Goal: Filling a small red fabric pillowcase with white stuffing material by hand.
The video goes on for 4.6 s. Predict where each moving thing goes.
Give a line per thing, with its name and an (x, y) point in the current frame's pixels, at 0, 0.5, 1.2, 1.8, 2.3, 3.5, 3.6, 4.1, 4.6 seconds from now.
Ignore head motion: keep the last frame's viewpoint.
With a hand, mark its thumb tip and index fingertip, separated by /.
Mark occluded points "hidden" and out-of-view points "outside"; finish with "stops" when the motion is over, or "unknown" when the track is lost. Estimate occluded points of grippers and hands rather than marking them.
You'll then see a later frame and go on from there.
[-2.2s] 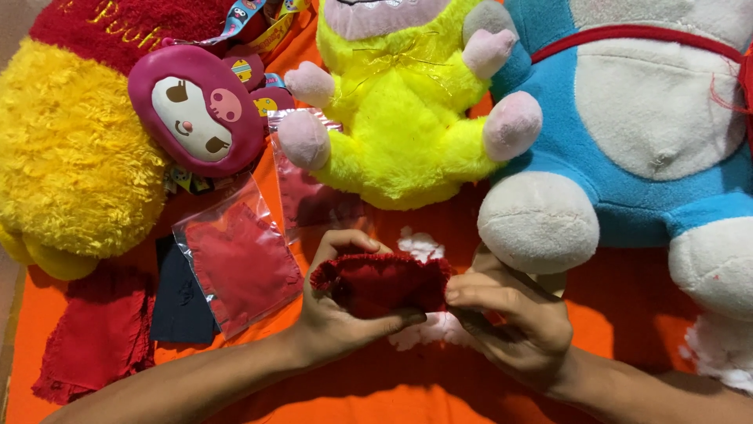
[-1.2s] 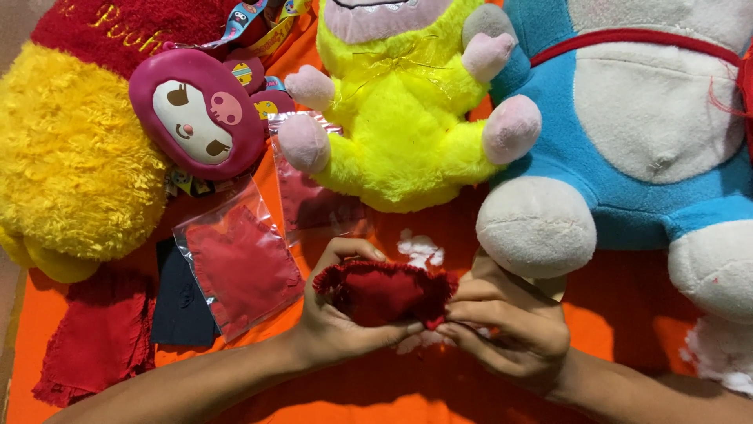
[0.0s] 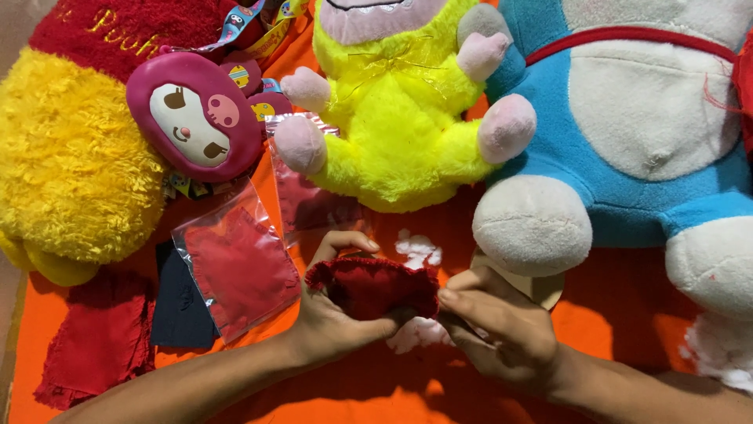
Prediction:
small red fabric pillowcase: (374, 289) (373, 286) (381, 288) (380, 289) (386, 293) (400, 301) (405, 305) (388, 281) (404, 298)
left hand: (406, 312)/(369, 251) (407, 314)/(370, 250) (413, 323)/(377, 253) (410, 321)/(374, 253) (416, 326)/(384, 257) (404, 322)/(397, 272) (411, 329)/(401, 274) (392, 299)/(379, 257) (392, 308)/(398, 267)
right hand: (446, 321)/(445, 291) (446, 320)/(458, 289) (451, 325)/(462, 273) (439, 347)/(457, 291) (422, 342)/(410, 318) (432, 352)/(423, 328) (429, 351)/(433, 347) (420, 349)/(412, 317) (417, 348)/(410, 335)

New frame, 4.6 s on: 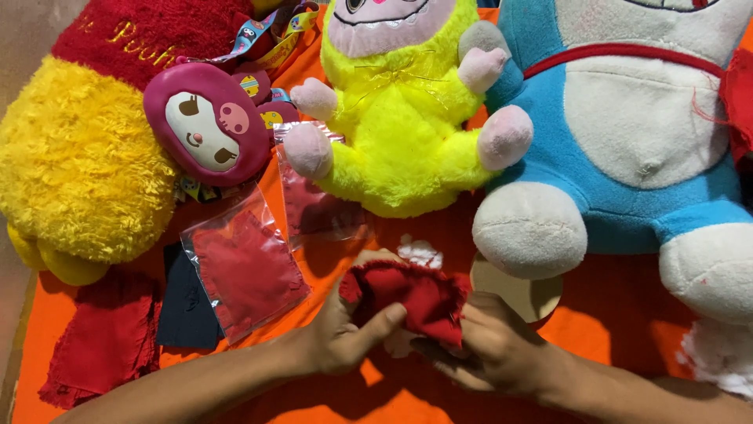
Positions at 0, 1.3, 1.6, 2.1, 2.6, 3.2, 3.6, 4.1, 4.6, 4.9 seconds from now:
small red fabric pillowcase: (407, 299) (412, 303) (414, 309) (412, 307) (417, 327) (425, 329) (426, 332) (417, 316) (394, 302) (388, 290)
left hand: (395, 308)/(401, 269) (397, 309)/(408, 272) (404, 310)/(412, 278) (412, 325)/(409, 304) (418, 344)/(416, 306) (413, 327)/(421, 320) (414, 327)/(413, 326) (400, 297)/(403, 306) (376, 271)/(382, 289) (355, 252)/(364, 280)
right hand: (419, 348)/(412, 335) (428, 355)/(422, 324) (425, 355)/(418, 335) (421, 361)/(421, 333) (438, 364)/(448, 349) (416, 362)/(436, 344) (405, 372)/(427, 347) (417, 358)/(426, 335) (437, 370)/(435, 336) (500, 380)/(450, 373)

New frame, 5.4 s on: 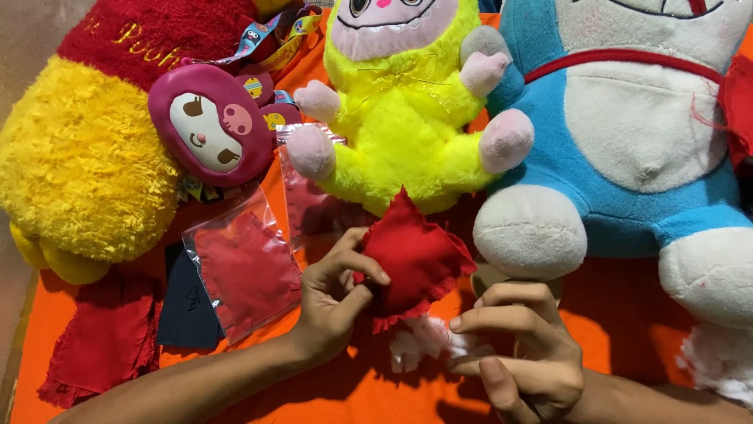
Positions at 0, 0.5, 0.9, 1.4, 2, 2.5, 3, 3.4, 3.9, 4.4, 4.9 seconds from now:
small red fabric pillowcase: (411, 258) (395, 260) (412, 326) (410, 313) (416, 320) (412, 315) (420, 324) (418, 329) (429, 322) (421, 316) (424, 317)
left hand: (369, 281)/(380, 278) (371, 284)/(379, 262) (390, 335)/(398, 299) (391, 323)/(402, 314) (397, 326)/(402, 327) (398, 331)/(404, 339) (401, 338)/(423, 333) (399, 347)/(419, 314) (402, 336)/(419, 331) (399, 325)/(406, 289) (402, 324)/(408, 287)
right hand: (490, 358)/(451, 367) (498, 364)/(451, 349) (455, 377)/(464, 351) (458, 357)/(474, 344) (453, 367)/(473, 356) (476, 344)/(481, 325) (444, 346)/(461, 342) (426, 366)/(433, 335) (437, 339)/(455, 344) (444, 348)/(476, 342) (429, 356)/(441, 323)

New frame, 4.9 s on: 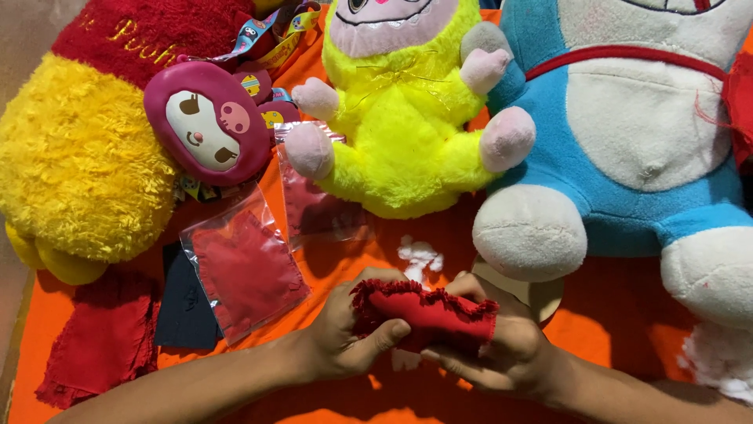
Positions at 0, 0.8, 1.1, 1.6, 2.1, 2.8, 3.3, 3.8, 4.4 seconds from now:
left hand: (402, 324)/(407, 287) (403, 327)/(413, 309) (398, 317)/(409, 297) (400, 318)/(407, 298) (401, 317)/(411, 300) (400, 311)/(409, 289) (400, 309)/(408, 287) (396, 310)/(405, 283) (403, 316)/(412, 298)
right hand: (428, 356)/(441, 323) (421, 367)/(431, 344) (426, 357)/(450, 318) (420, 366)/(430, 334) (430, 360)/(429, 317) (421, 356)/(430, 315) (419, 351)/(414, 328) (417, 347)/(422, 311) (416, 347)/(410, 323)

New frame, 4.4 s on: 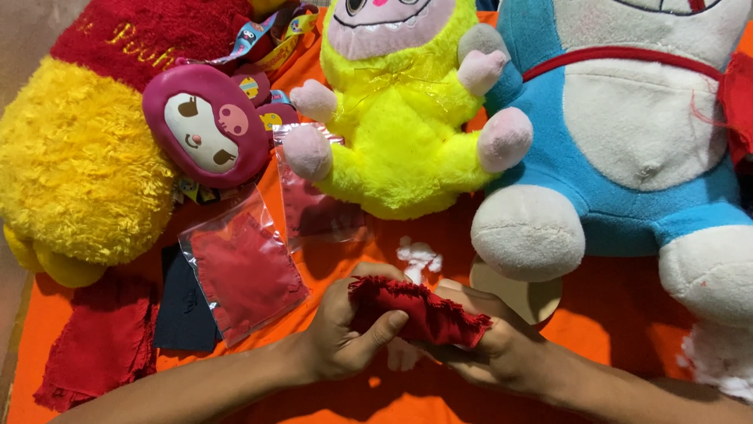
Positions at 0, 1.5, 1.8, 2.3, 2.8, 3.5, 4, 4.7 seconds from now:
right hand: (414, 346)/(409, 322) (425, 346)/(421, 318) (426, 343)/(428, 306) (424, 349)/(416, 313) (421, 354)/(418, 313) (418, 357)/(412, 330) (420, 355)/(425, 332) (428, 356)/(425, 327)

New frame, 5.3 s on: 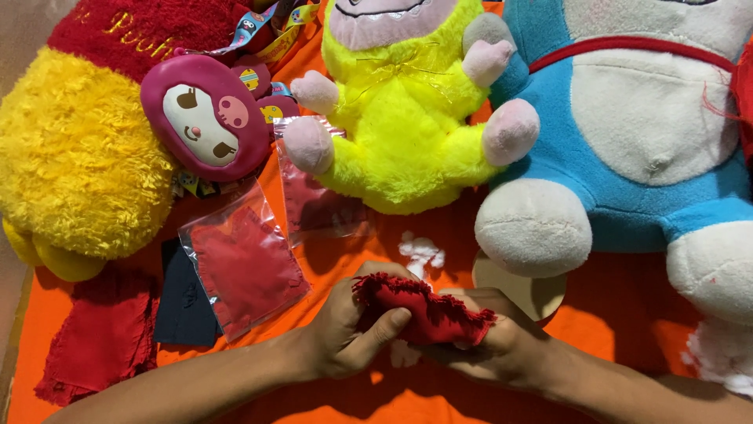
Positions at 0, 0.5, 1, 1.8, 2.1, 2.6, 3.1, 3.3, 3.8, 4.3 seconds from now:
small red fabric pillowcase: (421, 311) (418, 307) (417, 303) (416, 298) (411, 296) (415, 303) (416, 308) (416, 303) (417, 299) (405, 294)
left hand: (404, 314)/(421, 315) (396, 309)/(407, 279) (399, 308)/(408, 277) (405, 305)/(401, 264) (401, 302)/(395, 263) (403, 309)/(403, 272) (405, 312)/(410, 281) (403, 308)/(406, 272) (405, 305)/(416, 276) (386, 295)/(386, 264)
right hand: (420, 352)/(415, 322) (428, 343)/(430, 318) (428, 348)/(424, 323) (421, 343)/(416, 318) (429, 348)/(427, 327) (433, 353)/(432, 336) (420, 350)/(418, 331) (421, 348)/(420, 329) (420, 349)/(415, 319) (425, 346)/(425, 312)

